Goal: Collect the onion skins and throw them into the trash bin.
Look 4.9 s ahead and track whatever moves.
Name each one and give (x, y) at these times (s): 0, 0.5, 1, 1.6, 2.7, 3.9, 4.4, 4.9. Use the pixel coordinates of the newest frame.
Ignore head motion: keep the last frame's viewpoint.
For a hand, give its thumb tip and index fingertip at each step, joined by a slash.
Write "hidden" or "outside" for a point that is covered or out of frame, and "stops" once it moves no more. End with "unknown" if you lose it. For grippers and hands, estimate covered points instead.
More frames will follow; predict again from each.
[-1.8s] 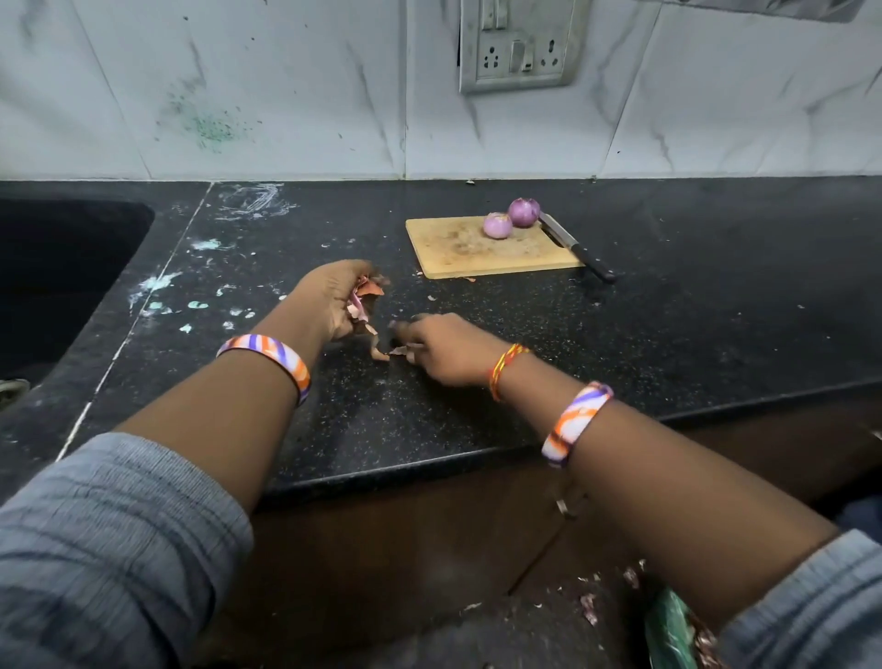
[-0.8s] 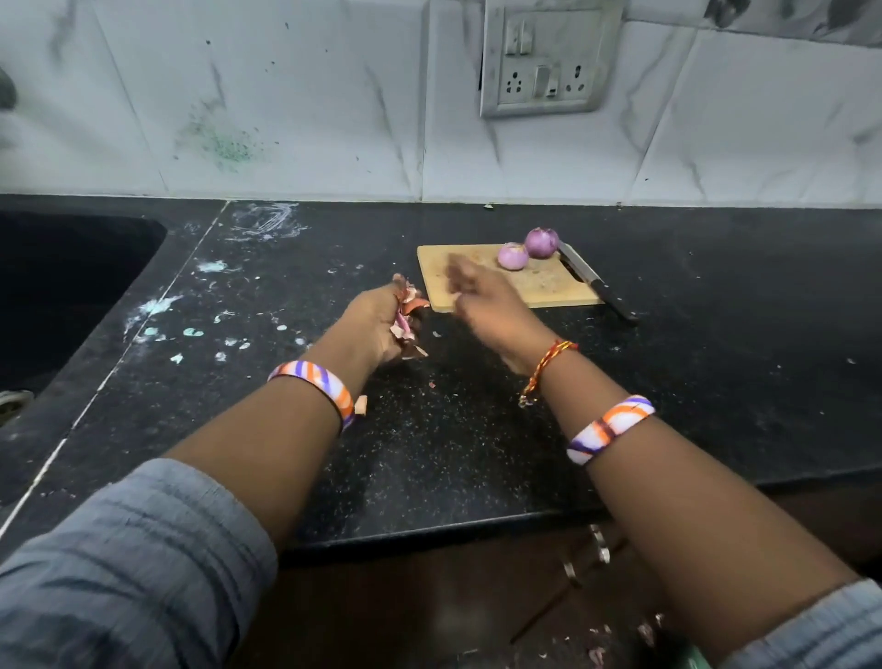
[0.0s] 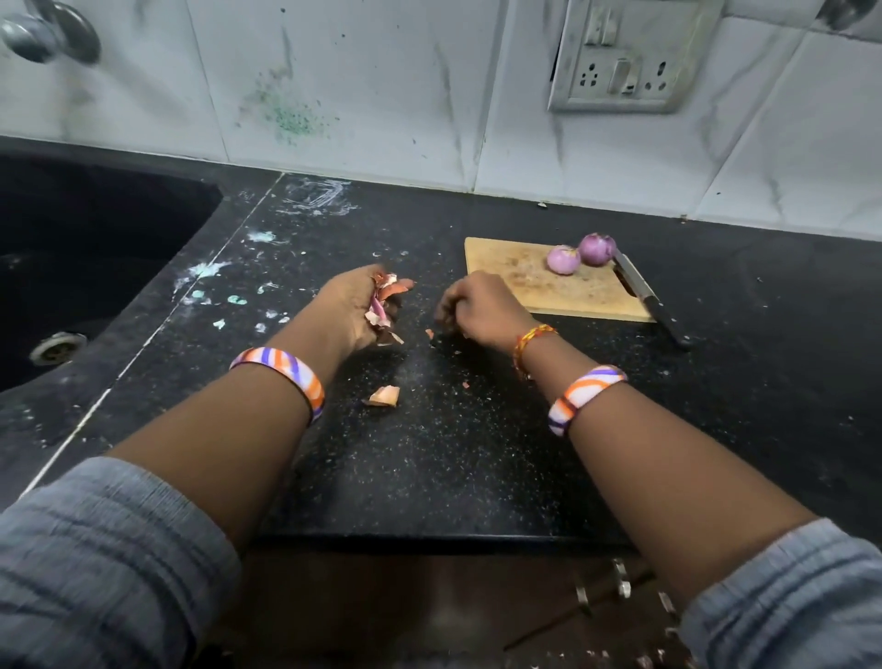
bunch of onion skins: (383, 303) (351, 313) (361, 334) (471, 345) (378, 321) (414, 355) (404, 357) (473, 324)
left hand: (390, 274)/(411, 285) (368, 281)/(388, 289) (362, 305)/(380, 308) (494, 304)/(496, 324) (393, 278)/(385, 291) (433, 309)/(429, 326) (431, 320)/(430, 334) (486, 293)/(485, 300)
right hand: (471, 306)/(445, 315) (365, 393)/(365, 385) (472, 352)/(466, 347) (504, 315)/(496, 307) (515, 326)/(510, 308) (497, 366)/(488, 347) (494, 353)/(484, 352) (617, 322)/(601, 294)

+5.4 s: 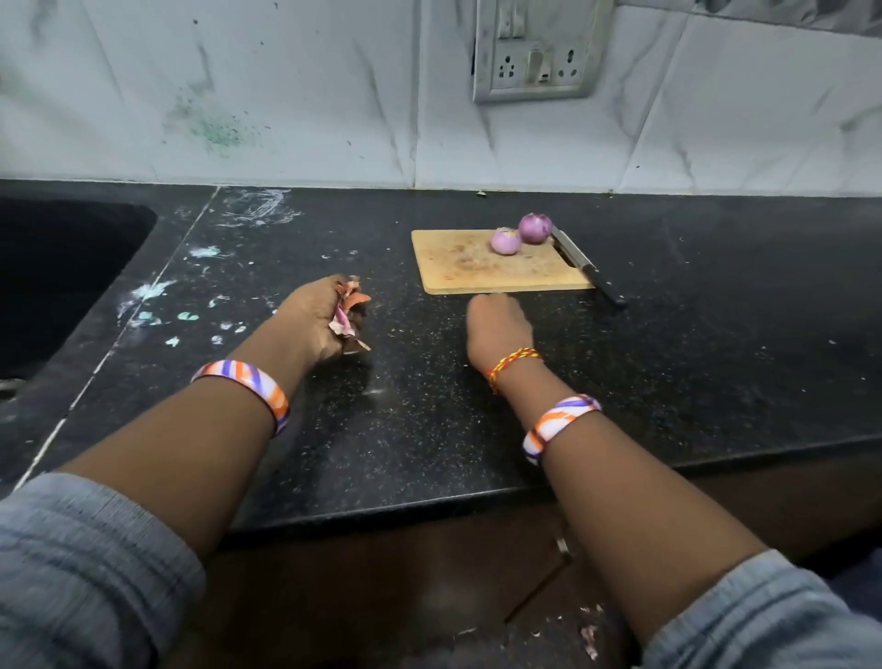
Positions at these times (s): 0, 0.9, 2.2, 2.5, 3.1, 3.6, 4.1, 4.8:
bunch of onion skins: (347, 313) (371, 370) outside outside outside outside outside hidden
left hand: (354, 282)/(351, 291) (387, 353)/(384, 372) outside outside outside outside (257, 629)/(266, 642) (506, 252)/(510, 253)
right hand: (483, 325)/(482, 311) (493, 383)/(484, 371) outside outside outside outside (270, 629)/(285, 663) (536, 286)/(526, 256)

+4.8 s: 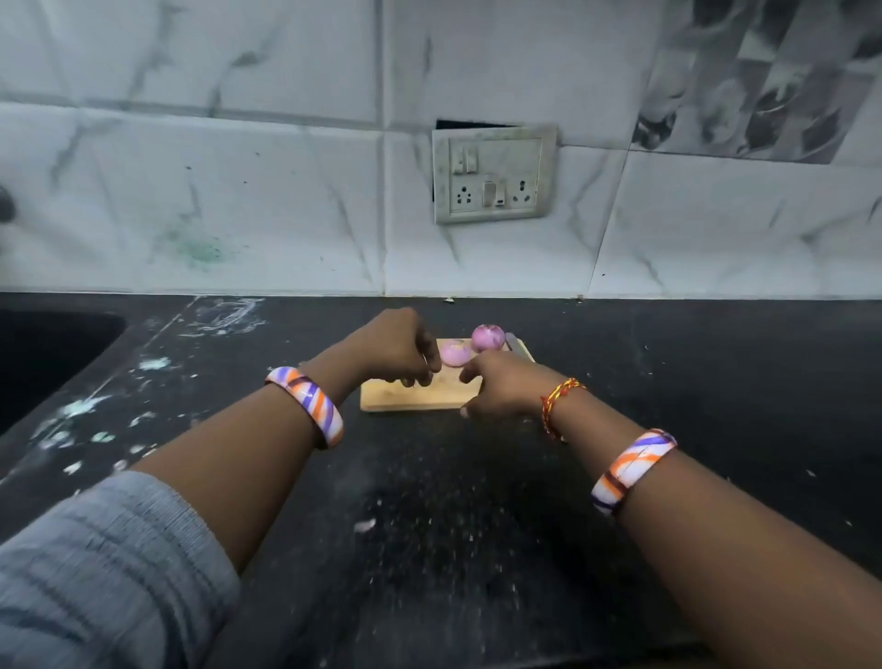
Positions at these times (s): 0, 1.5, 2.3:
pale pink peeled onion: (456, 355) (395, 373) hidden
dark purple peeled onion: (488, 338) (393, 340) hidden
black-handled knife: (520, 348) (520, 348) (489, 353)
left hand: (427, 374)/(434, 374) (418, 360)/(382, 350) (437, 331)/(441, 332)
right hand: (459, 410)/(456, 375) (428, 348)/(413, 310) (492, 363)/(497, 355)

